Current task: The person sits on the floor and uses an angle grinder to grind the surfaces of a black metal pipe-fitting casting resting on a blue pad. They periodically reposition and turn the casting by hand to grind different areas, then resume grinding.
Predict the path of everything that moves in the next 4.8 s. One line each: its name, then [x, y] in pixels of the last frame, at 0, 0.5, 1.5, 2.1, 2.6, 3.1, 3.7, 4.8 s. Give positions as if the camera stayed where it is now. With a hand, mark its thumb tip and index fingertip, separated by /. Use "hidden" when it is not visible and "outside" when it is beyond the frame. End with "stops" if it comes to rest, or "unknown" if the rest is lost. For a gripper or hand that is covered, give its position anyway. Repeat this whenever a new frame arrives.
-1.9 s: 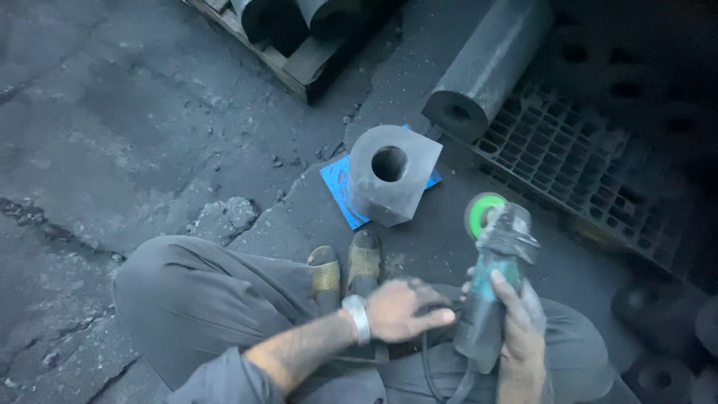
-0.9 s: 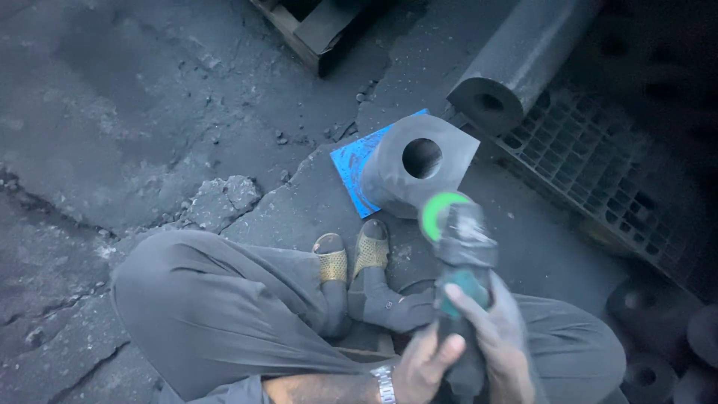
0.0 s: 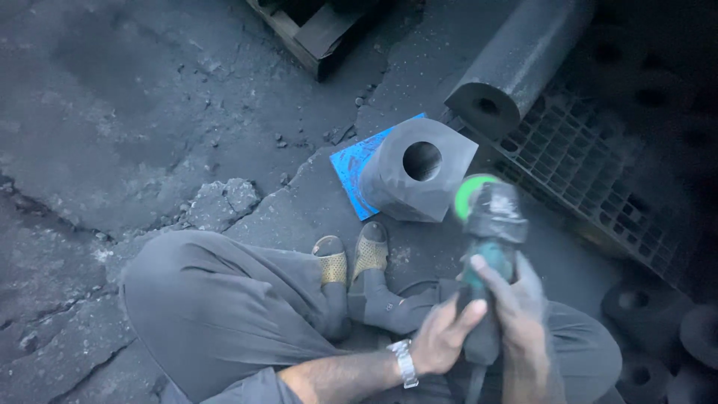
angle grinder with green disc: [487, 267] [465, 261] [440, 247] [439, 246] [474, 265] [487, 264] [519, 290] [524, 300]
black D-shaped casting with bore: [416, 169] [416, 169] [416, 169] [416, 169] [416, 169] [416, 169] [416, 169] [438, 180]
left hand: [476, 302]/[483, 291] [460, 304]/[470, 288] [439, 293]/[457, 284] [440, 294]/[458, 276] [469, 309]/[477, 296] [470, 298]/[472, 292] [484, 206]/[475, 147] [422, 221]/[437, 169]
right hand: [473, 262]/[477, 252] [451, 258]/[457, 248] [426, 250]/[435, 237] [425, 250]/[434, 234] [467, 264]/[470, 258] [475, 257]/[475, 249] [530, 288]/[515, 275] [539, 295]/[519, 283]

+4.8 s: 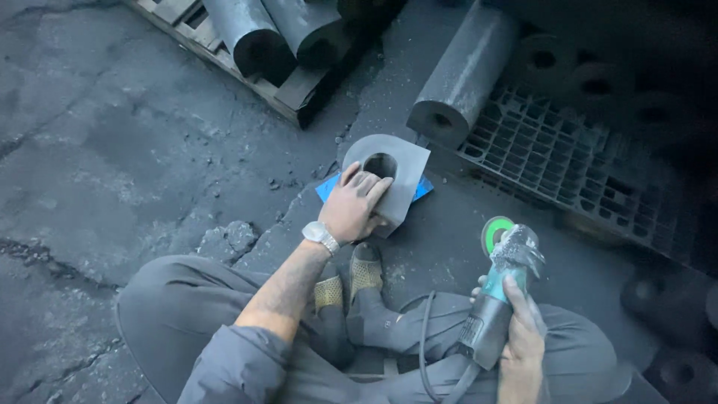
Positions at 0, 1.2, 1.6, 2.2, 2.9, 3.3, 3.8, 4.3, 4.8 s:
angle grinder with green disc: [501, 290] [485, 291] [427, 266] [325, 227] [358, 226] [447, 233] [391, 226] [533, 268] [523, 282]
black D-shaped casting with bore: [385, 183] [388, 221] [385, 213] [380, 204] stops
left hand: [387, 225]/[389, 176] [336, 189]/[333, 213] [331, 197]/[324, 204] [308, 237]/[330, 257] [339, 238]/[354, 259] [433, 238]/[422, 261] [377, 239]/[383, 250] [437, 224]/[421, 191] [313, 199]/[291, 194]
right hand: [510, 280]/[496, 275] [494, 288]/[482, 275] [418, 260]/[421, 253] [310, 219]/[320, 215] [347, 217]/[351, 218] [444, 223]/[441, 226] [383, 216]/[385, 218] [541, 257]/[537, 255] [535, 272]/[517, 268]

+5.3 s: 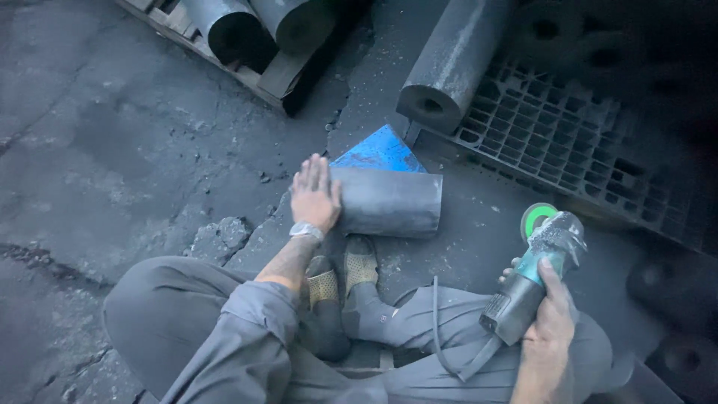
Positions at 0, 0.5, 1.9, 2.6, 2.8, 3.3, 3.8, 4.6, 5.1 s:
angle grinder with green disc: [534, 273] [504, 273] [400, 212] [502, 273] [539, 276] [543, 279] [537, 277] [532, 275] [521, 274]
black D-shaped casting with bore: [381, 202] [382, 203] [397, 204] [397, 204] [397, 204] [381, 204] [345, 191] [395, 182] [388, 181]
left hand: [337, 183]/[322, 158] [326, 159]/[319, 165] [386, 232]/[385, 232] [405, 207]/[379, 174] [443, 236]/[440, 190] [449, 235]/[446, 232] [375, 239]/[383, 205] [396, 223]/[399, 189] [421, 219]/[397, 187]
right hand: [545, 262]/[532, 256] [509, 263]/[501, 257] [390, 204]/[397, 203] [508, 265]/[499, 257] [548, 273]/[535, 259] [562, 277]/[538, 262] [556, 272]/[536, 256] [546, 272]/[529, 257] [532, 272]/[517, 256]

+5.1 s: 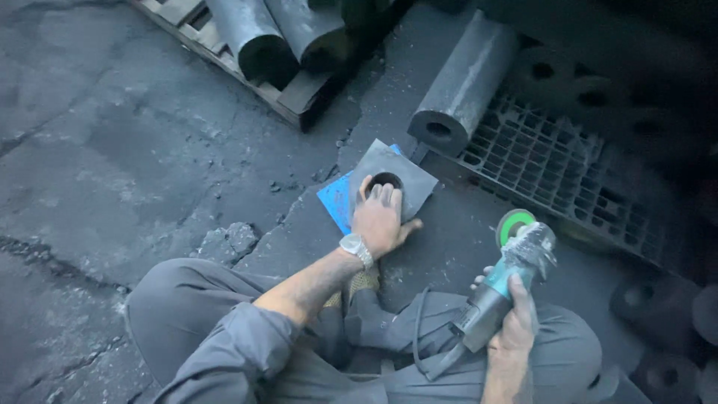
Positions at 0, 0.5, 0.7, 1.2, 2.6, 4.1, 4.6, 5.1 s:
angle grinder with green disc: [506, 281] [503, 291] [502, 289] [485, 288] [437, 266] [442, 263] [454, 265] [447, 271]
left hand: [417, 226]/[396, 195] [372, 230]/[393, 192] [398, 241]/[397, 191] [372, 221]/[393, 191] [428, 296]/[444, 314] [433, 289]/[456, 301] [446, 298]/[452, 316] [438, 323]/[450, 306]
right hand: [515, 278]/[502, 265] [515, 286]/[497, 276] [513, 284]/[498, 273] [498, 288]/[475, 272] [436, 269]/[431, 261] [438, 266]/[438, 255] [451, 261]/[446, 253] [443, 271]/[439, 262]

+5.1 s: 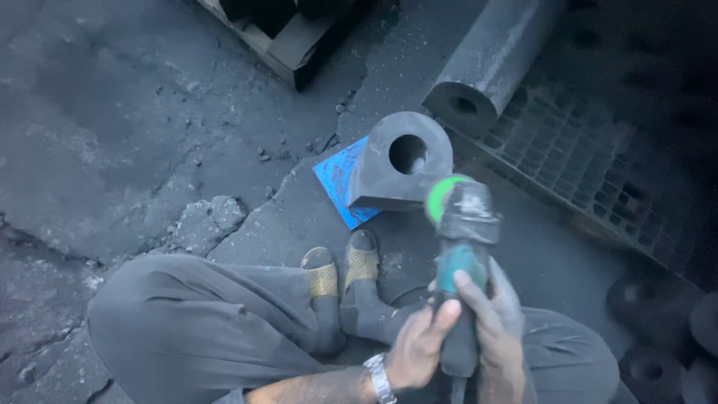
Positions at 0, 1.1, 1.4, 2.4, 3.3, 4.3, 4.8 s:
angle grinder with green disc: [462, 270] [417, 248] [456, 255] [444, 256] [464, 260] [451, 252] [439, 261]
left hand: [450, 330]/[461, 307] [409, 283]/[440, 290] [446, 313]/[457, 286] [433, 287]/[454, 287] [457, 296]/[458, 305] [438, 286]/[452, 284] [431, 297]/[449, 296]
right hand: [461, 274]/[453, 259] [414, 254]/[413, 231] [453, 257]/[446, 245] [443, 257]/[437, 243] [466, 261]/[456, 250] [453, 253]/[443, 242] [438, 266]/[433, 250]

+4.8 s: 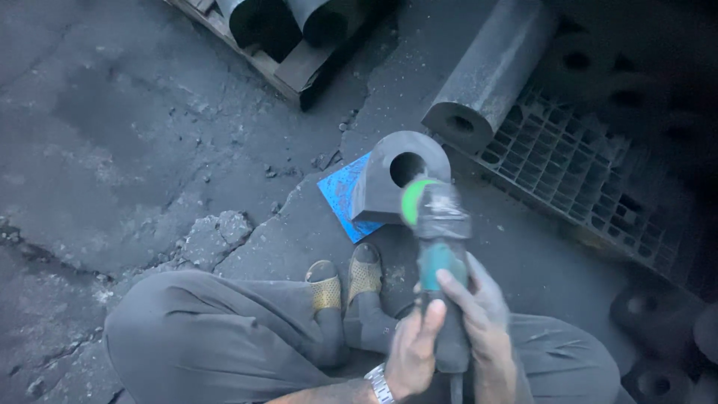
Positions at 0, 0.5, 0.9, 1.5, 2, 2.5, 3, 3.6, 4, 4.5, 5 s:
angle grinder with green disc: [442, 269] [465, 256] [457, 257] [472, 291] [455, 258] [459, 247] [456, 233] [461, 225] [440, 209] [427, 218] [433, 217]
left hand: [435, 304]/[453, 304] [451, 309]/[457, 285] [446, 289]/[441, 309] [457, 324]/[459, 324] [444, 290]/[447, 304] [447, 274]/[453, 286] [443, 261]/[450, 275] [448, 254]/[454, 270] [433, 257]/[441, 240] [421, 253]/[444, 252] [430, 252]/[444, 237]
right hand: [442, 274]/[436, 259] [468, 255]/[458, 242] [463, 257]/[452, 245] [474, 294]/[464, 280] [457, 257]/[444, 248] [462, 243]/[450, 234] [461, 232]/[449, 222] [462, 223]/[452, 218] [439, 208]/[432, 202] [424, 222]/[420, 210] [433, 219]/[426, 207]

